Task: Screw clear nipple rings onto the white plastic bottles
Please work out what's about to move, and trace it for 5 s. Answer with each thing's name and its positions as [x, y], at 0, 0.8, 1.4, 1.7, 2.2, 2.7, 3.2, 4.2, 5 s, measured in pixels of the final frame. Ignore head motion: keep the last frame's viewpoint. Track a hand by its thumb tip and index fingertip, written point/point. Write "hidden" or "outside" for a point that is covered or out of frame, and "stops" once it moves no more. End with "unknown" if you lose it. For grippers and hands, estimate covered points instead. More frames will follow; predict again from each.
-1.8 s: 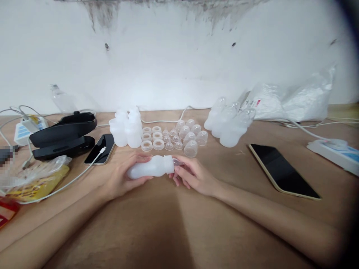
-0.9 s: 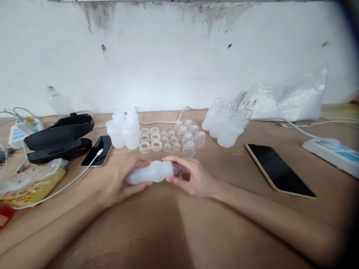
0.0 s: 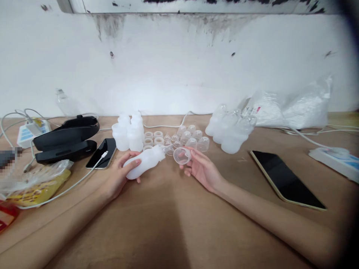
white plastic bottle: [142, 164] [146, 171] [151, 174] [150, 172] [252, 153] stops
clear ring with nipple: [160, 152] [168, 165] [171, 170] [172, 165] [265, 140] stops
clear dome cap: [182, 155] [178, 163] [179, 169] [183, 161] [273, 133] stops
clear screw ring: [160, 150] [160, 150] [160, 150] [160, 150] [160, 150] [160, 150] [160, 150] [164, 163] [158, 153]
clear silicone nipple: [171, 150] [171, 150] [171, 150] [171, 150] [171, 150] [171, 150] [171, 150] [171, 150] [177, 146]
left hand: [141, 159]/[141, 157] [150, 175]/[146, 165] [154, 176]/[149, 169] [154, 182]/[151, 164] [150, 178]/[152, 164] [150, 176]/[152, 165] [144, 170]/[145, 165] [165, 169]/[166, 165] [158, 160]/[158, 145]
right hand: [191, 150]/[184, 147] [180, 168]/[175, 155] [177, 175]/[171, 161] [181, 167]/[178, 151] [260, 133]/[274, 130] [259, 125]/[270, 115] [176, 172]/[172, 164] [172, 153]/[172, 149] [180, 151]/[176, 143]

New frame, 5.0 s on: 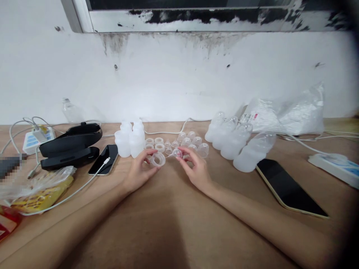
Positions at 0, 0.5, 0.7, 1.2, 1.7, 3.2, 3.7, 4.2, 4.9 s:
clear screw ring: [159, 159] [162, 164] [163, 164] [165, 170] stops
clear silicone nipple: [177, 153] [163, 164] [163, 164] [165, 170] stops
left hand: [159, 166]/[159, 152] [163, 173]/[164, 158] [163, 171]/[164, 158] [163, 169]/[162, 167] [164, 174]/[162, 168] [167, 166]/[164, 166] [165, 168]/[161, 166] [165, 172]/[161, 169] [161, 167]/[161, 164]
right hand: [180, 158]/[176, 149] [171, 173]/[159, 171] [172, 169]/[166, 161] [168, 169]/[165, 167] [169, 170]/[165, 167] [166, 164]/[167, 164] [165, 170]/[167, 166] [165, 172]/[167, 166] [165, 167]/[169, 163]

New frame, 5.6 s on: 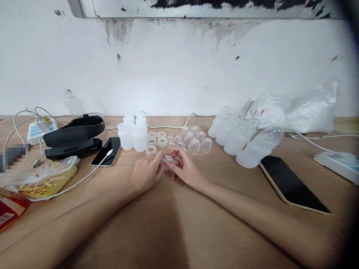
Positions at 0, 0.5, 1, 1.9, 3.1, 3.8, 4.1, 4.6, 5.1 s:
white plastic bottle: [140, 137] [140, 137] [140, 133] [159, 153] [163, 166] [165, 164] [160, 160] [163, 164] [153, 151]
clear screw ring: [168, 162] [168, 159] [172, 156] [180, 146] [181, 163] [182, 164] [177, 156] [180, 162] [168, 143]
clear silicone nipple: [168, 164] [169, 158] [173, 156] [183, 145] [186, 164] [188, 164] [183, 156] [186, 162] [175, 141]
left hand: [162, 163]/[162, 161] [147, 137]/[137, 120] [148, 138]/[141, 118] [162, 161]/[157, 148] [165, 172]/[167, 157] [165, 170]/[168, 156] [164, 169]/[164, 151] [163, 170]/[168, 155] [158, 155]/[154, 142]
right hand: [167, 162]/[170, 156] [171, 156]/[171, 148] [175, 152]/[173, 148] [184, 146]/[183, 141] [181, 152]/[184, 170] [179, 152]/[180, 163] [178, 166]/[174, 148] [174, 166]/[176, 165] [209, 145]/[210, 139]

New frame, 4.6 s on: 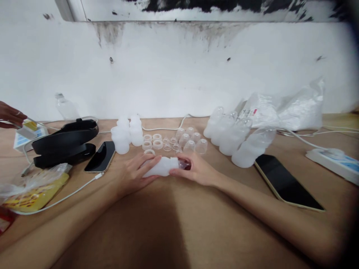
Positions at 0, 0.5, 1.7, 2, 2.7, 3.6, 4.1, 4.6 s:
white plastic bottle: [158, 167] [148, 154] [152, 164] [154, 164] [213, 126] [207, 132] stops
clear screw ring: [174, 165] [163, 145] [169, 156] [170, 156] [220, 116] [213, 118] stops
clear silicone nipple: [181, 164] [169, 143] [176, 153] [177, 152] hidden hidden [218, 112] [218, 112]
clear dome cap: [201, 146] [202, 145] [178, 152] [180, 151] [224, 112] [218, 112] stops
clear screw ring: [149, 153] [149, 153] [149, 153] [149, 153] [149, 153] [149, 153] [155, 158] [156, 164]
clear silicone nipple: hidden [180, 152] [180, 152] [180, 152] [180, 152] [180, 152] [178, 153] [171, 163]
left hand: [158, 174]/[162, 158] [153, 158]/[148, 145] [156, 168]/[153, 155] [158, 170]/[155, 156] [160, 175]/[164, 162] [165, 180]/[168, 178] [154, 168]/[160, 161] [157, 169]/[159, 165]
right hand: [168, 170]/[171, 168] [203, 146]/[205, 140] [177, 160]/[169, 146] [176, 161]/[170, 147] [219, 118]/[221, 107] [212, 121]/[216, 108] [177, 159]/[179, 147] [173, 163]/[172, 162]

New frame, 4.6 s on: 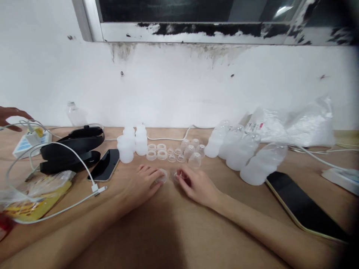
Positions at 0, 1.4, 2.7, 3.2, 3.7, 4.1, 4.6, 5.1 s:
clear screw ring: [162, 176] [169, 176] [174, 171] [173, 173] [177, 176] [176, 174] [175, 176] [176, 178]
clear silicone nipple: [177, 176] [169, 176] [172, 172] [172, 176] [175, 178] [174, 176] [173, 179] [175, 180]
left hand: [161, 182]/[163, 177] [170, 182]/[167, 169] [172, 171]/[167, 167] [168, 176]/[167, 175] [174, 172]/[172, 176] [176, 176]/[174, 175] [173, 177]/[171, 175] [171, 174]/[172, 173]
right hand: [178, 176]/[176, 175] [177, 175]/[173, 167] [171, 173]/[172, 167] [173, 177]/[174, 173] [174, 171]/[174, 174] [172, 173]/[173, 172] [171, 180]/[174, 174] [174, 174]/[175, 174]

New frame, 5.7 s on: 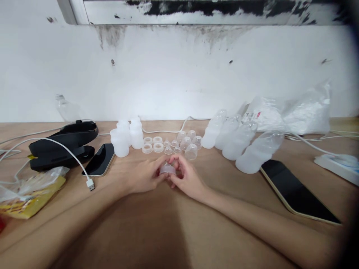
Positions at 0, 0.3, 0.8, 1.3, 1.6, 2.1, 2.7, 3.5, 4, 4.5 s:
white plastic bottle: [120, 143] [120, 143] [120, 143] [122, 138] [118, 142] [152, 166] [154, 173] [153, 172] [158, 172] [144, 160]
clear screw ring: [167, 170] [167, 168] [170, 169] [169, 163] [170, 162] [174, 156] [177, 172] [173, 169] [177, 170] [160, 151]
clear silicone nipple: [167, 171] [167, 171] [169, 171] [170, 161] [171, 160] [179, 154] [184, 171] [180, 168] [184, 170] [168, 148]
left hand: [168, 174]/[171, 167] [164, 169]/[171, 164] [162, 172]/[170, 154] [136, 140]/[119, 119] [123, 146]/[112, 136] [153, 172]/[155, 157] [154, 181]/[160, 163] [154, 179]/[158, 162] [155, 181]/[165, 167] [147, 165]/[145, 153]
right hand: [169, 175]/[169, 165] [167, 172]/[169, 163] [169, 166]/[169, 159] [172, 156]/[168, 151] [174, 157]/[170, 148] [176, 161]/[173, 148] [177, 155]/[173, 176] [174, 181]/[167, 159] [171, 164]/[175, 176] [190, 155]/[193, 146]

